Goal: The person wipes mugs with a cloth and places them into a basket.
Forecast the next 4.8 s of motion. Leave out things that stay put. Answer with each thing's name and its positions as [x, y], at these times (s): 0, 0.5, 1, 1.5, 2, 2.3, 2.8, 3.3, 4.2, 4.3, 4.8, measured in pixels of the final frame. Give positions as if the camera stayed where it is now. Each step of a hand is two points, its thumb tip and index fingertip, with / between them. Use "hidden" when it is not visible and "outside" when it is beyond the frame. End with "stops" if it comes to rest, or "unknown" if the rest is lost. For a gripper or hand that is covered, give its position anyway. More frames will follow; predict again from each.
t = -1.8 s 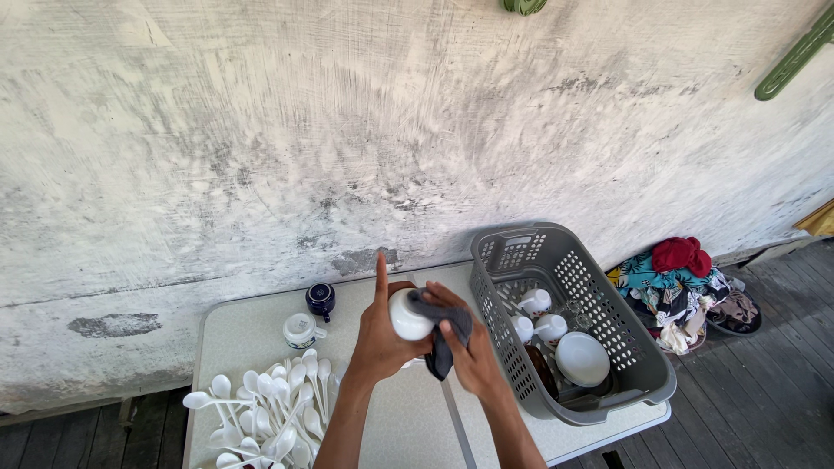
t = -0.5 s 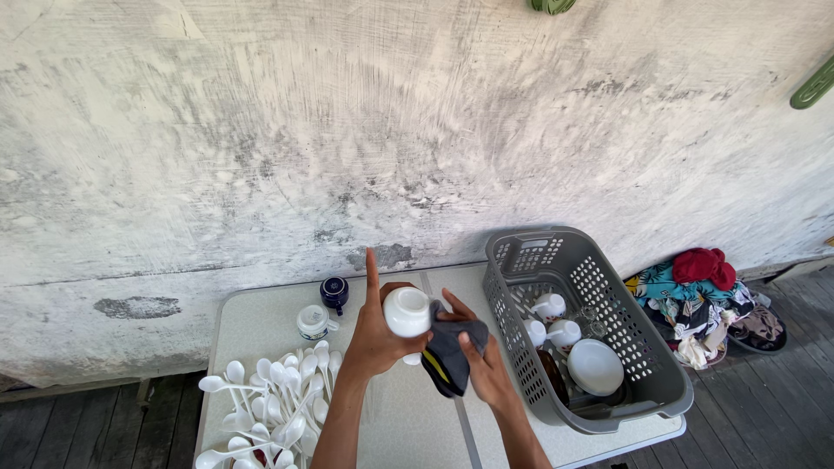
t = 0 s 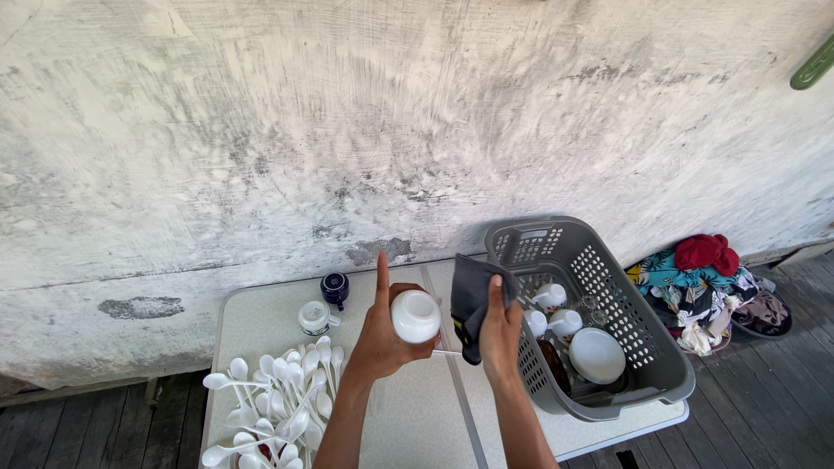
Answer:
white cup with small red flower print: [416, 317] [416, 316] [422, 316] [423, 311] [407, 314] [408, 324] [409, 338] [391, 361] [459, 313] [481, 306] [555, 265]
dark grey and yellow cloth: [472, 305] [454, 327] [455, 328] [451, 328] [470, 322] [428, 325] [440, 337] [426, 388] stops
left hand: [442, 340]/[376, 250] [443, 342]/[373, 251] [448, 346]/[390, 250] [451, 343]/[391, 247] [425, 321]/[388, 268] [393, 302]/[420, 297] [386, 312]/[409, 315] [371, 339]/[390, 344] [465, 313]/[458, 291] [489, 305]/[483, 278] [568, 280]/[546, 257]
right hand: [496, 281]/[479, 290] [458, 311]/[445, 286] [449, 323]/[431, 310] [442, 332]/[429, 315] [489, 300]/[476, 306] [417, 317]/[417, 294] [439, 325]/[440, 308] [426, 364]/[423, 365] [482, 310]/[477, 314] [503, 310]/[496, 317] [568, 282]/[558, 290]

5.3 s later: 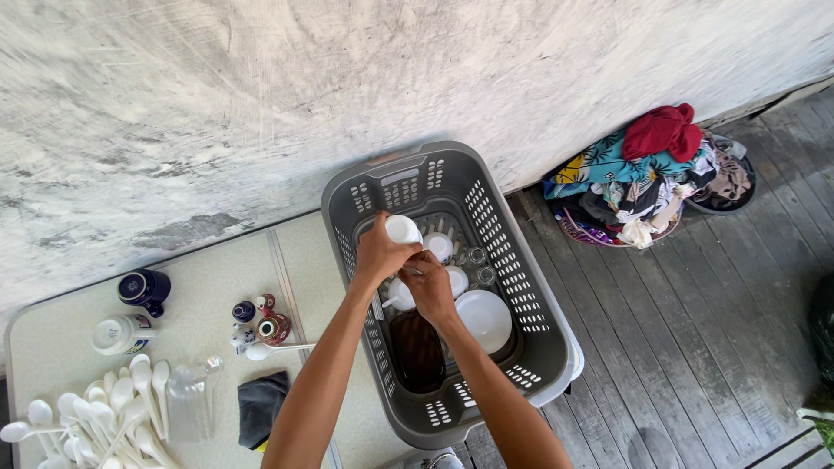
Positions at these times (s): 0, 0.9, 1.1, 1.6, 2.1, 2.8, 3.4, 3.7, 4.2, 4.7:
white cup with small red flower print: [403, 233] [402, 252] [403, 255] [404, 257] [402, 255] [391, 270] stops
white mug with blue and pink floral band: [120, 335] [120, 335] [120, 335] [120, 335] [120, 335] [120, 335] [120, 335] [129, 328] [170, 311] [150, 311]
left hand: [421, 247]/[390, 215] [392, 272]/[397, 235] [393, 277]/[398, 239] [395, 283]/[399, 237] [393, 281]/[396, 231] [301, 265]/[300, 242] [79, 351]/[75, 331] [98, 356]/[81, 329] [159, 334]/[113, 302] [139, 337]/[81, 310]
right hand: [401, 273]/[401, 264] [424, 267]/[410, 243] [425, 270]/[411, 246] [424, 273]/[413, 249] [435, 273]/[424, 251] [367, 257]/[356, 245] [198, 318]/[188, 310] [177, 319]/[171, 311] [189, 333]/[188, 310] [171, 320]/[168, 306]

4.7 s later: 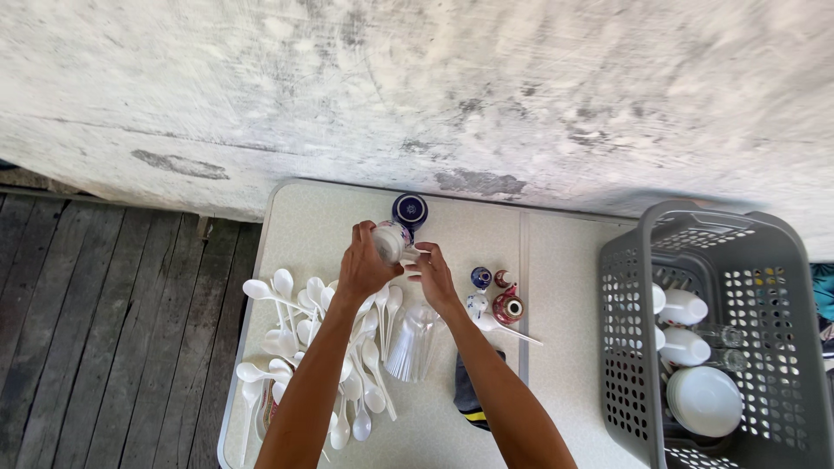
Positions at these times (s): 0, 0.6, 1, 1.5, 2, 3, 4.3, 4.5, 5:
dark grey and yellow cloth: [470, 393] [470, 393] [470, 393] [481, 385] [557, 407] [661, 444] [566, 433] [567, 407] [519, 366]
white mug with blue and pink floral band: [391, 242] [483, 304] [478, 338] [459, 339] [503, 331] [617, 369] [501, 342] [502, 354] [473, 346]
left hand: [403, 269]/[373, 224] [499, 347]/[491, 281] [496, 368]/[478, 327] [477, 365]/[458, 332] [520, 359]/[511, 319] [619, 391]/[633, 372] [533, 370]/[526, 331] [510, 364]/[505, 327] [457, 360]/[467, 326]
right hand: [419, 262]/[414, 247] [487, 318]/[488, 314] [501, 368]/[514, 360] [486, 377]/[493, 377] [591, 410]/[580, 389] [706, 445]/[699, 407] [546, 423]/[583, 380] [558, 403]/[562, 356] [519, 365]/[497, 347]

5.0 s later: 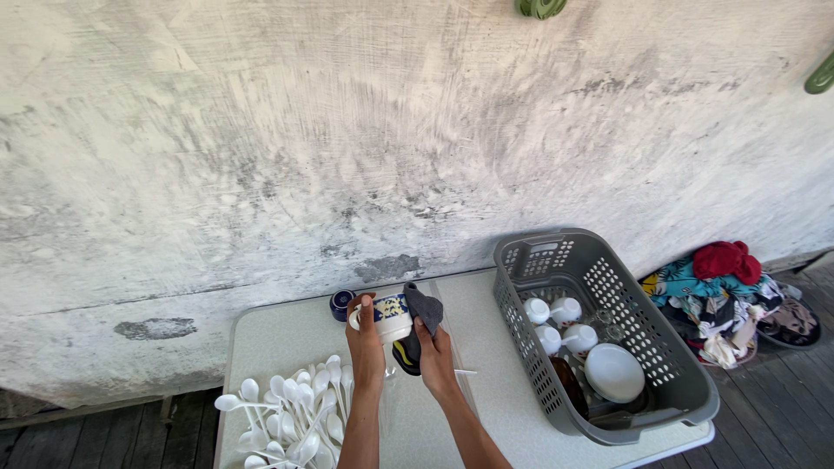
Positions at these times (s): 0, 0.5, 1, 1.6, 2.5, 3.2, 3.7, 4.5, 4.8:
dark grey and yellow cloth: [420, 320] [406, 307] [431, 310] [475, 302] [517, 298] [526, 282] [510, 276] [520, 296] [529, 284]
white mug with blue and pink floral band: [388, 317] [380, 316] [392, 309] [447, 299] [484, 300] [499, 304] [501, 312] [477, 300] [492, 301]
left hand: [364, 299]/[376, 298] [366, 295]/[365, 296] [389, 292]/[391, 290] [419, 289]/[424, 280] [468, 285]/[469, 275] [466, 293]/[473, 284] [485, 288]/[465, 286] [476, 282]/[471, 279] [471, 285]/[479, 280]
right hand: [419, 319]/[409, 321] [404, 312]/[408, 286] [427, 319]/[424, 282] [476, 291]/[459, 273] [518, 305]/[509, 270] [533, 276]/[505, 270] [508, 275]/[498, 289] [524, 308]/[510, 271] [536, 287]/[512, 262]

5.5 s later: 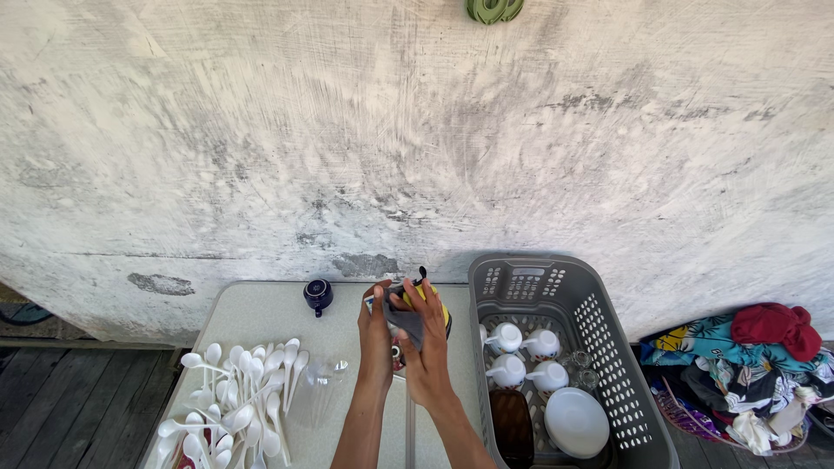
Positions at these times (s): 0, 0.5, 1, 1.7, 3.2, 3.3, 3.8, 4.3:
dark grey and yellow cloth: [410, 311] [408, 311] [406, 312] [446, 310] [437, 288] [430, 285] [429, 300] [430, 309]
white mug with blue and pink floral band: [387, 309] [384, 307] [383, 303] [403, 318] [404, 308] [399, 309] stops
left hand: [374, 291]/[390, 284] [375, 291]/[392, 285] [369, 287]/[390, 280] [364, 297]/[406, 285] [391, 295]/[405, 291] [391, 302]/[405, 292] [376, 304]/[396, 294] [364, 301]/[387, 289]
right hand: [403, 329]/[412, 285] [409, 327]/[425, 286] [407, 326]/[419, 283] [465, 295]/[448, 292] [430, 284]/[432, 262] [424, 285]/[429, 260] [424, 295]/[431, 263] [427, 305]/[423, 280]

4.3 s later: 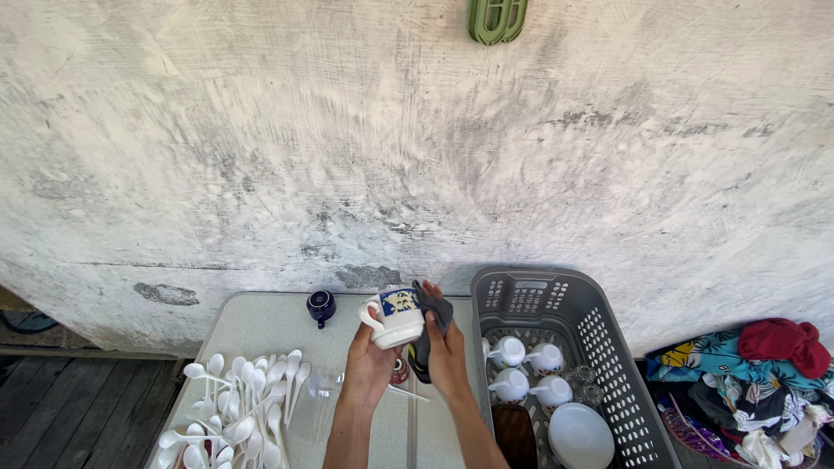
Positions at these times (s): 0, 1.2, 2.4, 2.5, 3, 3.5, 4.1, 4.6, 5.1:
dark grey and yellow cloth: [431, 319] [428, 318] [422, 324] [437, 322] [435, 303] [452, 308] [437, 293] [420, 307] [429, 310]
white mug with blue and pink floral band: [396, 318] [399, 319] [392, 310] [405, 322] [404, 312] [414, 293] [411, 279] [386, 298] [390, 301]
left hand: [367, 311]/[389, 300] [384, 322]/[395, 287] [398, 321]/[402, 286] [394, 327]/[402, 286] [366, 307]/[400, 283] [396, 281]/[406, 266] [399, 259]/[399, 247] [393, 280]/[397, 273] [397, 284]/[403, 276]
right hand: [429, 315]/[425, 291] [422, 329]/[418, 289] [411, 347]/[415, 301] [432, 331]/[435, 288] [427, 309]/[434, 277] [447, 310]/[443, 275] [434, 304]/[449, 259] [409, 323]/[404, 286] [422, 323]/[432, 280]

